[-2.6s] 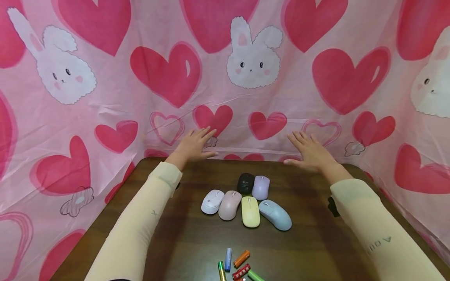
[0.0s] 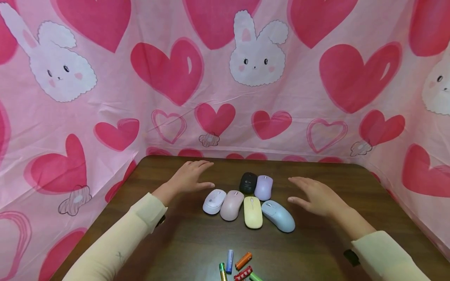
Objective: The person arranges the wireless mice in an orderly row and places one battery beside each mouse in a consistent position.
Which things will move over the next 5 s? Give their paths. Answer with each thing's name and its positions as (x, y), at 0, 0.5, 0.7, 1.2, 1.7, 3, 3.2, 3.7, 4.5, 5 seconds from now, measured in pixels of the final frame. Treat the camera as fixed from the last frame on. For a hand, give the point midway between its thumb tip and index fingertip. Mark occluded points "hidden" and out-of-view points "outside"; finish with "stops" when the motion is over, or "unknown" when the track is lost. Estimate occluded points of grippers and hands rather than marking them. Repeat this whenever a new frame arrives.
white wireless mouse: (214, 201) (214, 201) (214, 201) (214, 201) (214, 201) (215, 201) (215, 201) (215, 201) (207, 195) (199, 189)
left hand: (212, 176) (210, 181) (211, 185) (213, 195) (212, 205) (213, 208) (213, 208) (212, 207) (204, 202) (196, 197)
right hand: (291, 191) (288, 201) (286, 204) (286, 211) (283, 215) (283, 218) stops

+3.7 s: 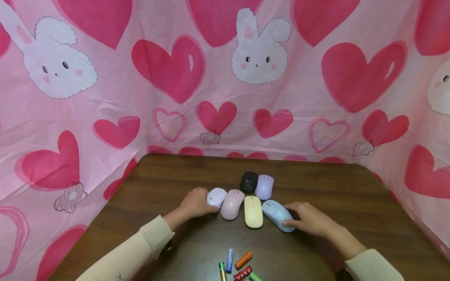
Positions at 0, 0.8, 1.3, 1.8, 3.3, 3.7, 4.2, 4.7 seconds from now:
white wireless mouse: (215, 200) (208, 194) (199, 188) (193, 185) (188, 181) stops
left hand: (212, 206) (204, 201) (196, 196) (188, 192) (185, 187) stops

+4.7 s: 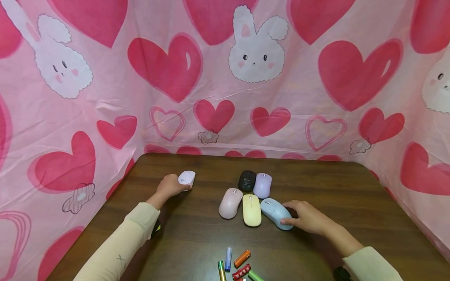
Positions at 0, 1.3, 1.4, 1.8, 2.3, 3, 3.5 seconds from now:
left hand: (182, 187) (191, 177) (195, 178) (207, 185) (221, 201) (229, 210) (229, 211)

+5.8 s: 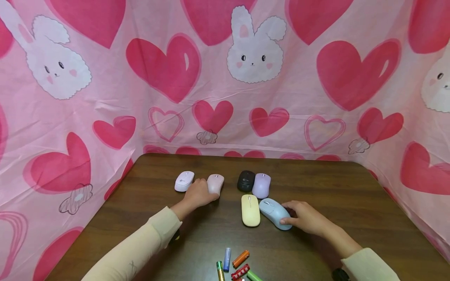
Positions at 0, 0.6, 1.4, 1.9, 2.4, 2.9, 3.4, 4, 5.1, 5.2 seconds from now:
left hand: (211, 193) (207, 189) (206, 188) (206, 188) (206, 187) (207, 183) (218, 180) (232, 180) (244, 185) (244, 185)

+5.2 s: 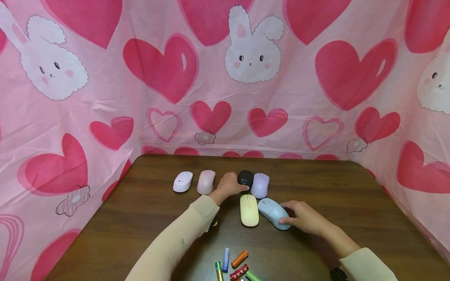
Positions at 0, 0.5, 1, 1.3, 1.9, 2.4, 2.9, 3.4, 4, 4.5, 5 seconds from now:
black wireless mouse: (245, 180) (245, 180) (246, 179) (244, 179) (238, 181) (236, 183) (235, 183) stops
left hand: (243, 186) (245, 186) (245, 185) (242, 185) (237, 188) (235, 190) (234, 191) (234, 191) (234, 192) (233, 192) (224, 187)

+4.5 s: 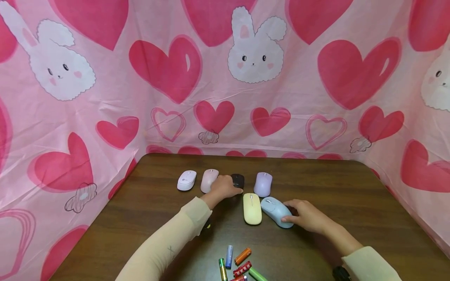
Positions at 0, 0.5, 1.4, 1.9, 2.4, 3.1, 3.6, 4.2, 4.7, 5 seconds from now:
light blue wireless mouse: (277, 212) (277, 212) (277, 212) (277, 212) (277, 212) (277, 211) (278, 206) (287, 197) (292, 194) (294, 194)
left hand: (236, 190) (227, 185) (191, 178) (184, 185) stops

